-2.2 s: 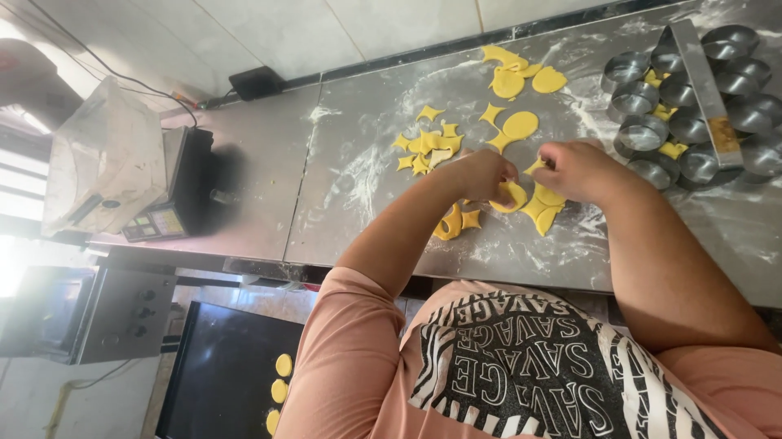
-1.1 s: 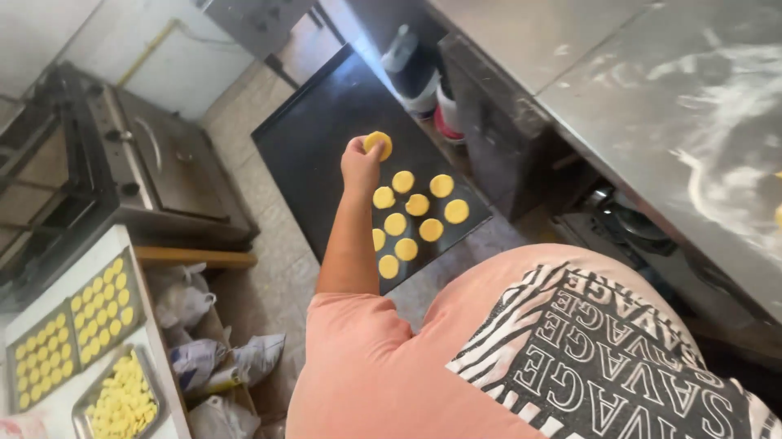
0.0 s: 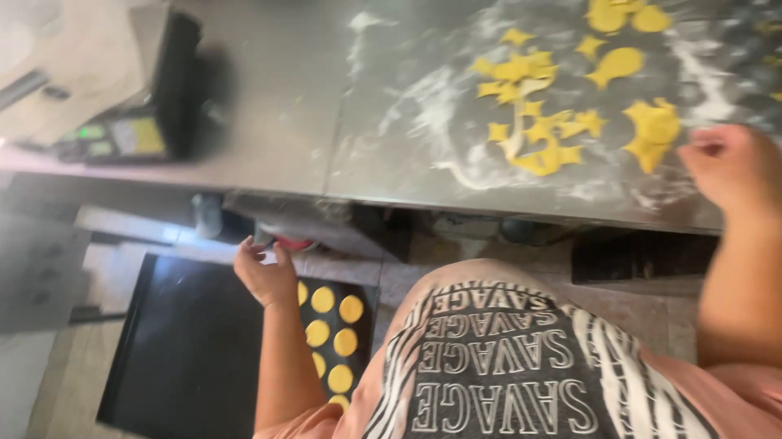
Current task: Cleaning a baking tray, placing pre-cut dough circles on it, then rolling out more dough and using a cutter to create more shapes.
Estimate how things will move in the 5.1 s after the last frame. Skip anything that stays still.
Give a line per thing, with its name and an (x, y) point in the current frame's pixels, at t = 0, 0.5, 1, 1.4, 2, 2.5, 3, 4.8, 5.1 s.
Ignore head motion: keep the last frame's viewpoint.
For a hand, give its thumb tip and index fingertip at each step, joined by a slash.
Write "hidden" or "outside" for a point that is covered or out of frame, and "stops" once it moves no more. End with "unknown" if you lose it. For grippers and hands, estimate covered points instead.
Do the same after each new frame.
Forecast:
yellow dough circle: (660, 127) (673, 130) (661, 126) (650, 132) (650, 125) (671, 116) (670, 111) (276, 282) (274, 281)
left hand: (278, 245)/(257, 237) (495, 155)/(496, 145) (674, 128)/(651, 119) (652, 111)/(637, 107) (648, 139)/(634, 123) (676, 125)/(647, 106) (658, 129)/(640, 107) (274, 280)/(265, 280) (273, 279)/(258, 279)
right hand: (686, 147)/(697, 141) (664, 136)/(686, 125) (646, 140)/(659, 114) (651, 140)/(652, 117) (651, 147)/(655, 122) (661, 121)/(674, 105) (679, 100)/(676, 85) unknown

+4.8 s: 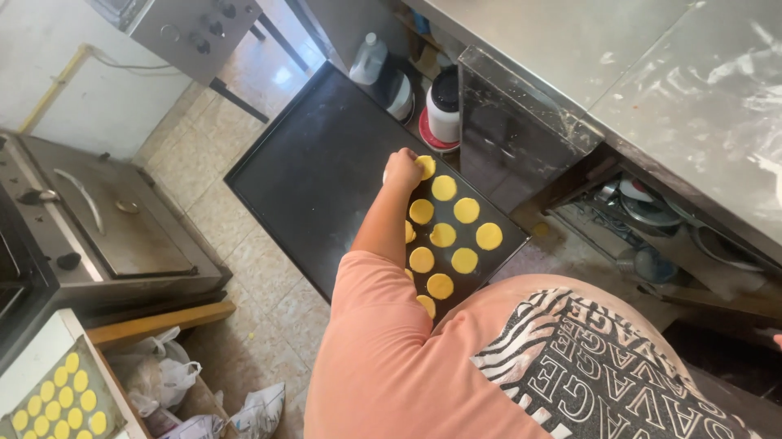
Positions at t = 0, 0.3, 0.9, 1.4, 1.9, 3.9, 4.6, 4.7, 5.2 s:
yellow dough circle: outside outside outside outside outside (406, 190) (411, 202) stops
left hand: (424, 165)/(415, 158) (428, 163)/(413, 154) outside/(780, 117) outside outside (406, 193)/(400, 175) (496, 271)/(501, 268) (487, 282)/(491, 279) (496, 287)/(497, 280)

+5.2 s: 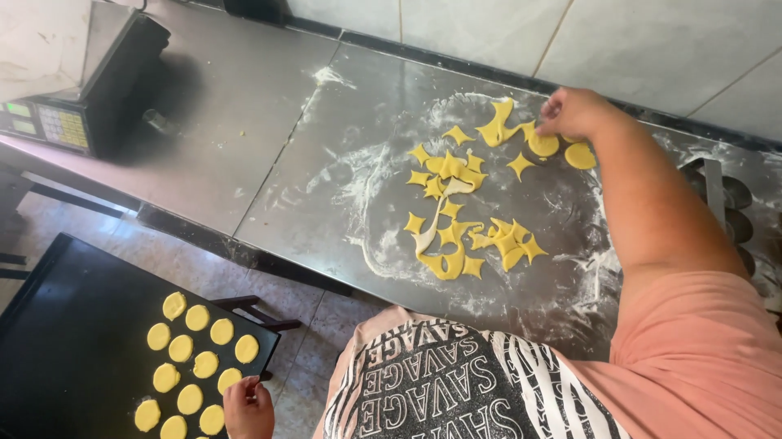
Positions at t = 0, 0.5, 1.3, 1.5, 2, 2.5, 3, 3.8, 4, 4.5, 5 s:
yellow dough circle: (542, 141) (539, 138) (278, 332) (248, 340) (156, 355) hidden hidden hidden hidden hidden hidden
metal multi-ring dough cutter: (715, 213) (715, 213) (715, 213) (715, 213) (715, 213) (715, 213) (676, 234) (543, 222) (515, 222) (507, 209) (509, 197)
left hand: (257, 387)/(257, 380) (252, 376)/(253, 373) (266, 333)/(284, 321) (228, 342)/(242, 334) (147, 358)/(149, 354) (162, 338)/(144, 331) (274, 276)/(272, 277) (469, 276)/(470, 219) (476, 259)/(453, 204) (470, 260)/(450, 220) (487, 284)/(481, 223)
right hand: (535, 131)/(544, 119) (530, 141)/(552, 136) (252, 344)/(252, 323) (236, 358)/(234, 325) (347, 316)/(345, 300) (486, 321)/(491, 313) (687, 284)/(720, 288) (549, 277)/(577, 303) (521, 282)/(552, 307) (513, 269)/(537, 292) (513, 266)/(544, 292)

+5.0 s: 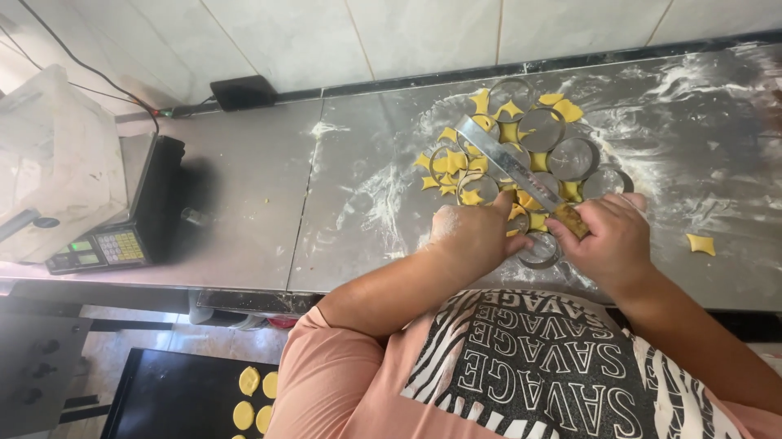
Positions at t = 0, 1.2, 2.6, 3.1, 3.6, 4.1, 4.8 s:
metal multi-ring dough cutter: (519, 168) (507, 158) (495, 152) (500, 156) (512, 165) (430, 115) (303, 161)
star-shaped dough scrap: (701, 244) (701, 244) (701, 244) (701, 244) (701, 244) (701, 244) (609, 229)
left hand: (531, 248)/(503, 198) (543, 264)/(522, 229) (448, 169)/(448, 185) (457, 172)/(464, 180) (459, 175)/(467, 184) (390, 151)/(403, 155) (309, 172)/(312, 181)
right hand: (548, 224)/(586, 236) (529, 223)/(565, 221) (522, 223)/(524, 196) (527, 189)/(528, 185) (524, 160)/(539, 143) (696, 161)/(702, 156) (605, 236)/(617, 233)

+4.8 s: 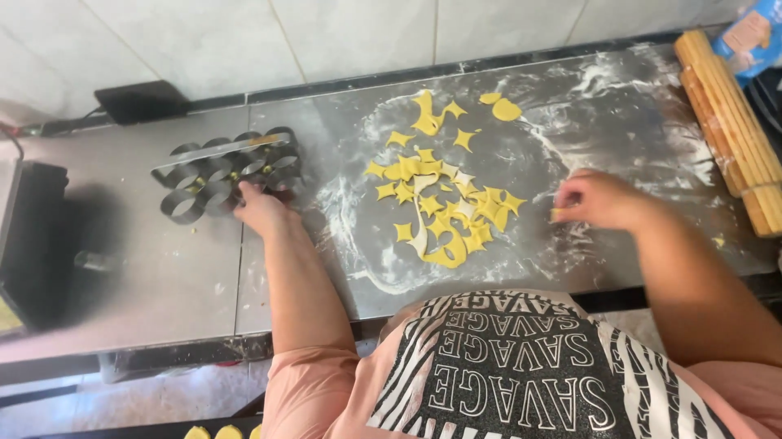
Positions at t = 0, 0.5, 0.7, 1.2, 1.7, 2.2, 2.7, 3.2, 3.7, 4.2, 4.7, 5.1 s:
yellow dough circle: (506, 110) (505, 107) (499, 112) (460, 113) hidden hidden hidden hidden hidden hidden hidden hidden
bunch of yellow dough scraps: (445, 205) (445, 205) (445, 205) (445, 205) (446, 191) (448, 194) (440, 189) (430, 166) (442, 162) (446, 147) (437, 141) (452, 158)
curved dough scrap: (426, 115) (426, 115) (426, 115) (426, 115) (416, 121) (436, 152) hidden hidden hidden hidden hidden hidden
left hand: (241, 186)/(246, 196) (256, 172)/(240, 211) (246, 175)/(232, 211) (381, 175)/(343, 147) (427, 182)/(425, 164) (433, 185)/(419, 139) (455, 240)/(425, 174) (431, 191)/(422, 172) (418, 177)/(382, 154) (475, 151)/(427, 126) (453, 136)/(440, 131) (494, 192)/(460, 133)
right hand: (556, 221)/(565, 216) (502, 115)/(520, 98) (495, 125)/(509, 108) (459, 123)/(466, 108) (429, 148)/(426, 137) (493, 264)/(463, 180) (449, 233)/(429, 179) (434, 182)/(443, 172) (458, 192)/(463, 125) (430, 203)/(420, 148) (434, 192)/(422, 123) (498, 147)/(503, 116)

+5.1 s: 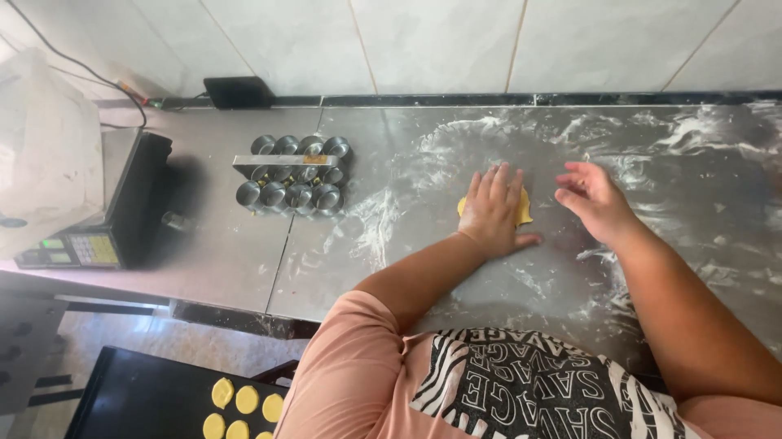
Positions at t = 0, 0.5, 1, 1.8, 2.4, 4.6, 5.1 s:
bunch of yellow dough scraps: (495, 207) (491, 187) (512, 244) (523, 204) (489, 211) (484, 242) (463, 244)
left hand: (541, 242)/(518, 174) (537, 187)/(516, 180) (536, 240)/(516, 200) (551, 204)/(520, 195) (458, 178)/(460, 173) (527, 220)/(507, 202) (563, 299)/(554, 229)
right hand: (556, 196)/(570, 164) (541, 200)/(551, 171) (636, 272)/(626, 258) (583, 278)/(587, 253) (488, 193)/(503, 173) unknown

